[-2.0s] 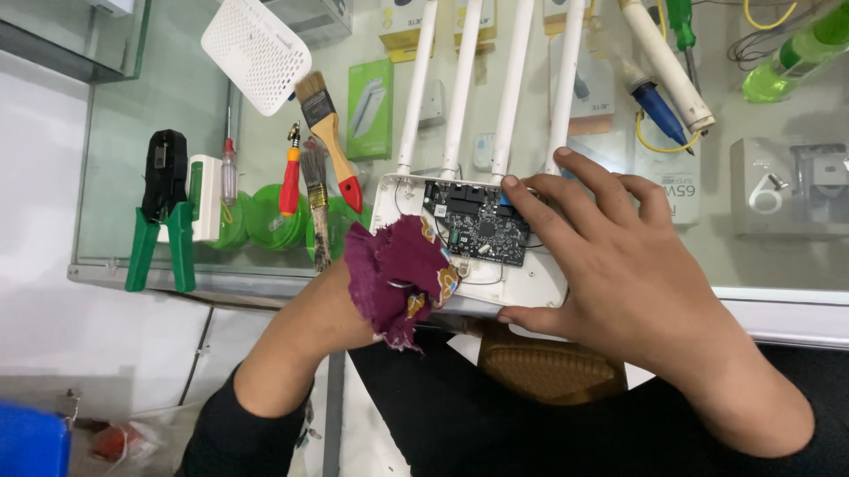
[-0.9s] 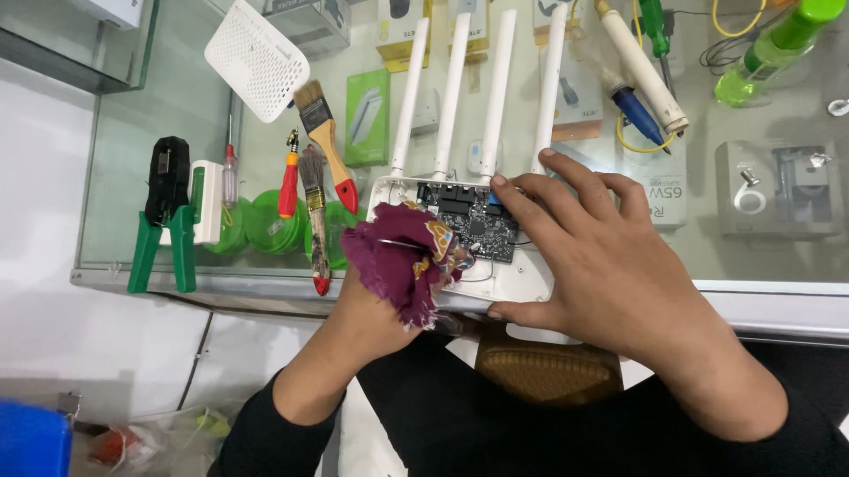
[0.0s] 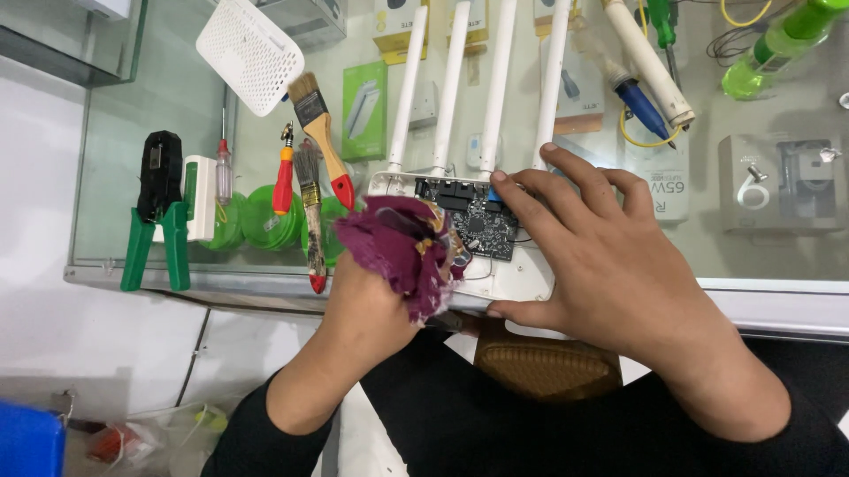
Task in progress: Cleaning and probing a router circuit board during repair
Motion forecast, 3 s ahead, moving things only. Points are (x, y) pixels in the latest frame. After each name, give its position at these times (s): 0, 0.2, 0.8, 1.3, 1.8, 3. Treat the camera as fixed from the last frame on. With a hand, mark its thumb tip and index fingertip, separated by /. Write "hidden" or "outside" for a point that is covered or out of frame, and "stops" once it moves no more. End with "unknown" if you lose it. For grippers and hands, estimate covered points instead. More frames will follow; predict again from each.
maroon patterned cloth: (402, 249) (404, 247) (434, 240) (427, 252) (437, 275) (291, 245)
left hand: (478, 277)/(475, 242) (483, 271)/(477, 234) (459, 262)/(439, 272) (432, 279)/(448, 265) (449, 296)/(463, 271) (307, 249)/(320, 247)

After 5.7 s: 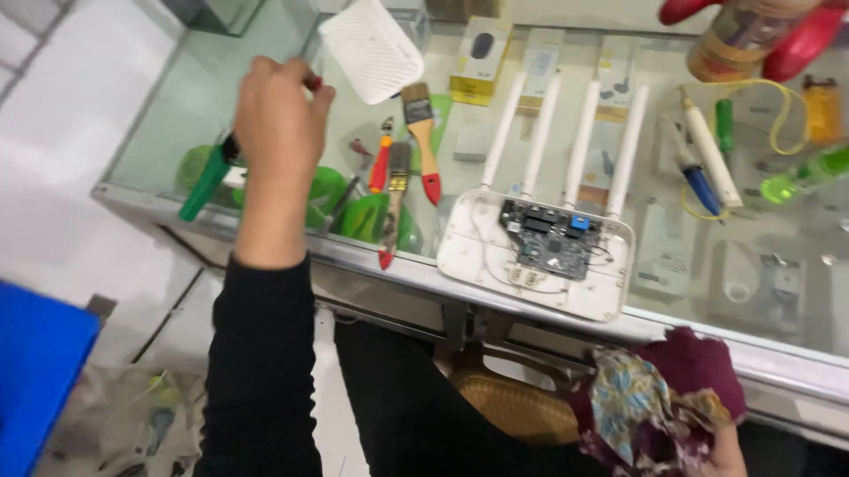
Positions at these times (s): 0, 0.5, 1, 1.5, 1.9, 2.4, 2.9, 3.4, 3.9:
maroon patterned cloth: (657, 400) (643, 277) (538, 287) (526, 327) (588, 328) (577, 322) (531, 313) (523, 338) (612, 387)
clear-handled tester screwdriver: (313, 83) (547, 329) hidden hidden hidden (535, 337) (549, 365) (565, 398) (584, 437)
left hand: (320, 88)/(307, 87) (545, 333)/(552, 329) (556, 335)/(561, 319) (554, 405)/(559, 376) (530, 375)/(524, 366) (533, 350)/(541, 327) (532, 349)/(542, 320) (541, 373)/(507, 324) (544, 466)/(498, 379)
right hand: (674, 439)/(702, 361) (695, 325)/(680, 272) (621, 400)/(560, 376) (613, 315)/(566, 282) (684, 302)/(641, 262) (646, 303)/(603, 258) (573, 419)/(546, 322) (557, 325)/(542, 331) (646, 358)/(621, 341)

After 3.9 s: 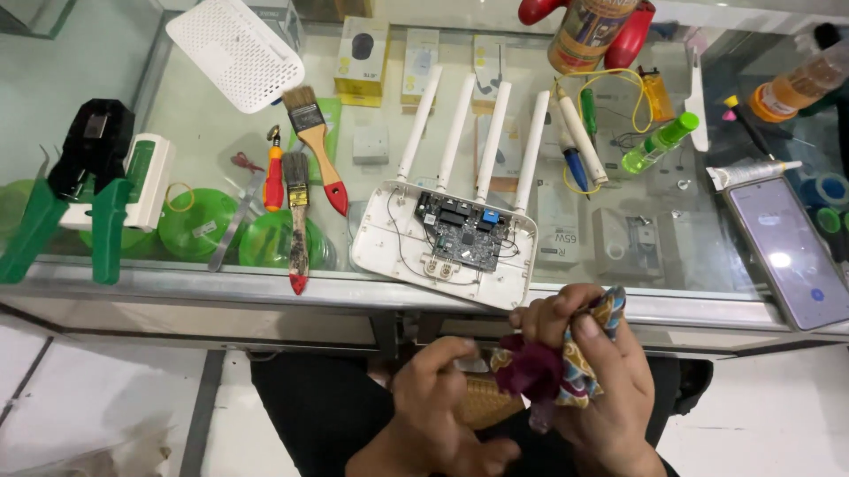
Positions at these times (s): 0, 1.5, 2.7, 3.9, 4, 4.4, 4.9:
maroon patterned cloth: (554, 360) (479, 381) (356, 268) (436, 222) (421, 217) (453, 231) (418, 223)
clear-handled tester screwdriver: (540, 413) hidden (298, 292) (407, 212) (385, 201) (423, 249) (381, 191)
open white router with four antennas: (446, 244) (446, 244) (446, 244) (464, 241) (459, 243) (462, 243) (467, 246)
left hand: (509, 453)/(452, 380) (514, 434)/(504, 364) (364, 271)/(396, 271) (439, 225)/(409, 249) (428, 218)/(394, 241) (455, 252)/(420, 267) (421, 210)/(417, 234)
right hand: (579, 326)/(554, 315) (506, 334)/(512, 331) (497, 325)/(520, 208) (492, 300)/(502, 203) stops

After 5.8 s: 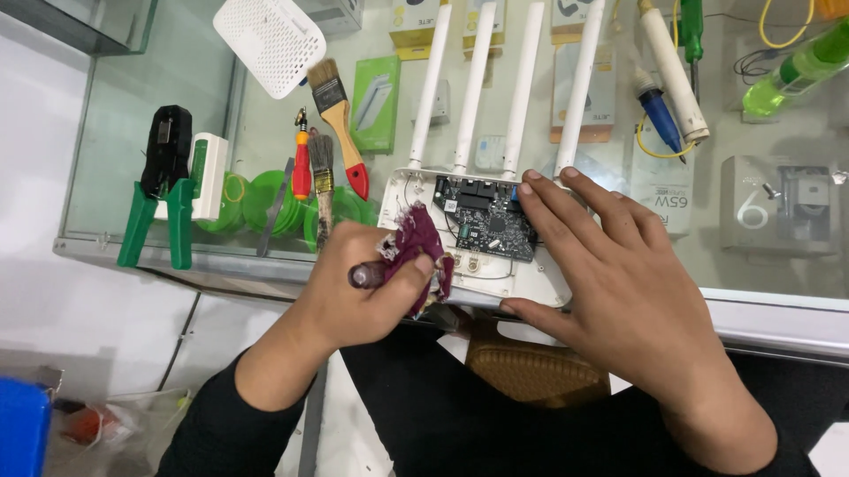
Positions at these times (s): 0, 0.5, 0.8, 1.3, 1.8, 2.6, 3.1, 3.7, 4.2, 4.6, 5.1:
maroon patterned cloth: (419, 252) (438, 251) (446, 248) (429, 236) (433, 248) (421, 265) (434, 247) (455, 240) (475, 239) (473, 245) (376, 251)
clear-handled tester screwdriver: (369, 274) (391, 265) (400, 258) (380, 248) (379, 267) (363, 290) (372, 266) (400, 252) (424, 251) (418, 263) (313, 270)
left hand: (426, 260)/(389, 296) (444, 257)/(395, 293) (452, 252)/(420, 288) (440, 238)/(388, 268) (442, 256)/(401, 278) (424, 278)/(416, 288) (442, 254)/(408, 285) (464, 247)/(426, 270) (483, 249)/(433, 265) (473, 255)/(432, 278) (384, 251)/(388, 261)

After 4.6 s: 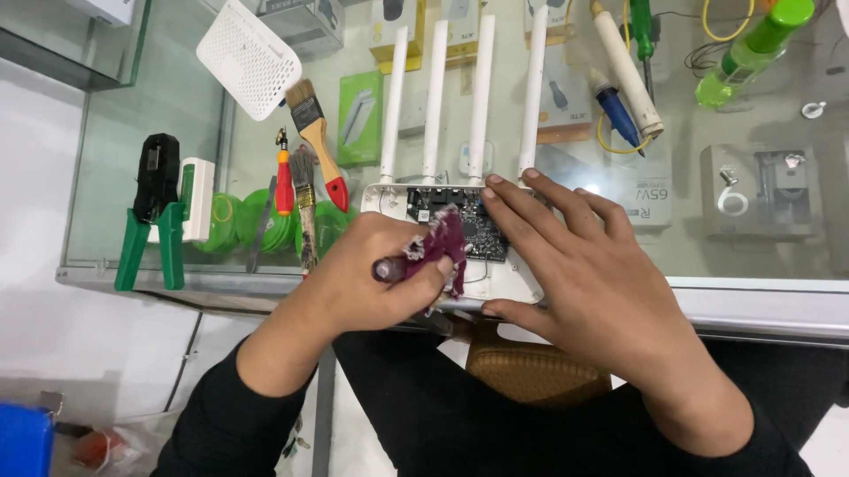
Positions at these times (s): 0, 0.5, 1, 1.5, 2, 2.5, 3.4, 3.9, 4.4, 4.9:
maroon patterned cloth: (442, 248) (352, 260) (440, 244) (232, 213) (252, 165) (231, 165) stops
clear-handled tester screwdriver: (389, 269) (288, 281) (396, 271) (219, 273) (246, 204) (239, 197) stops
wide wooden paintbrush with red tip: (317, 142) (317, 142) (317, 142) (317, 142) (317, 142) (317, 142) (317, 142) (317, 142) (317, 142) (326, 122)
narrow worn paintbrush with red tip: (306, 212) (306, 212) (306, 212) (306, 212) (306, 212) (306, 212) hidden hidden (305, 122) (298, 134)
left hand: (440, 257)/(404, 282) (354, 259)/(360, 269) (442, 258)/(404, 286) (234, 245)/(213, 216) (263, 207)/(216, 157) (282, 313)/(293, 311) (337, 170)/(283, 152) (324, 153)/(287, 106) (317, 141)/(279, 111) (325, 127)/(290, 94)
right hand: (484, 310)/(488, 194) (481, 308)/(481, 193) (479, 309)/(484, 190) (490, 308)/(488, 186) (490, 311)/(484, 188) (585, 296)/(576, 293) (553, 314)/(592, 231) (510, 325)/(534, 181) (512, 317)/(544, 186) (522, 313)/(539, 178)

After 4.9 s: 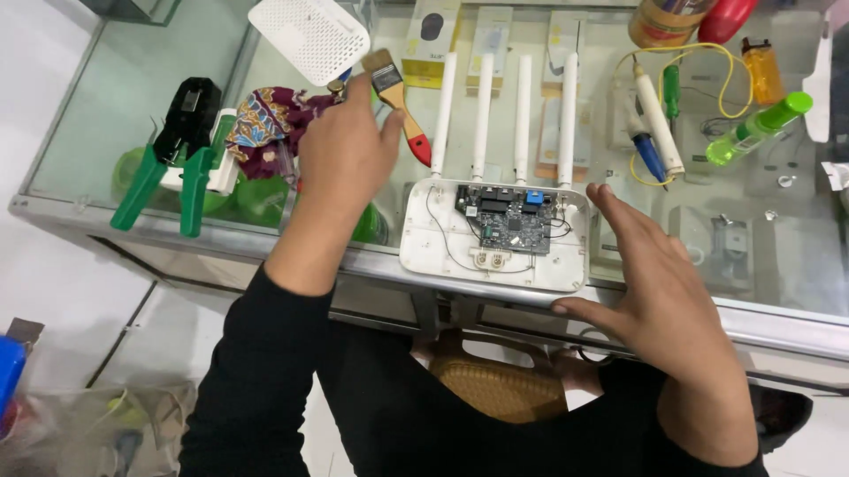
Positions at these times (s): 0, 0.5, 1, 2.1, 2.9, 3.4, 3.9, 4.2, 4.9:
open white router with four antennas: (495, 235) (495, 235) (473, 223) (478, 218) (473, 210) (477, 214) stops
wide wooden paintbrush with red tip: (397, 105) (349, 149) (358, 228) (414, 197) (448, 274) (442, 248) (457, 212) (499, 210) (367, 189)
narrow worn paintbrush with red tip: (348, 112) (337, 122) (327, 131) stops
left hand: (394, 109)/(367, 71) (344, 149)/(365, 134) (396, 217)/(403, 209) (449, 201)/(431, 235) (483, 247)/(483, 248) (494, 236)/(491, 243) (508, 214)/(494, 234) (542, 206)/(515, 231) (405, 185)/(379, 232)
right hand: (557, 307)/(595, 190) (556, 318)/(575, 182) (514, 291)/(479, 156) (507, 288)/(487, 147) (501, 305)/(492, 141) (505, 312)/(496, 145) (511, 320)/(493, 152) stops

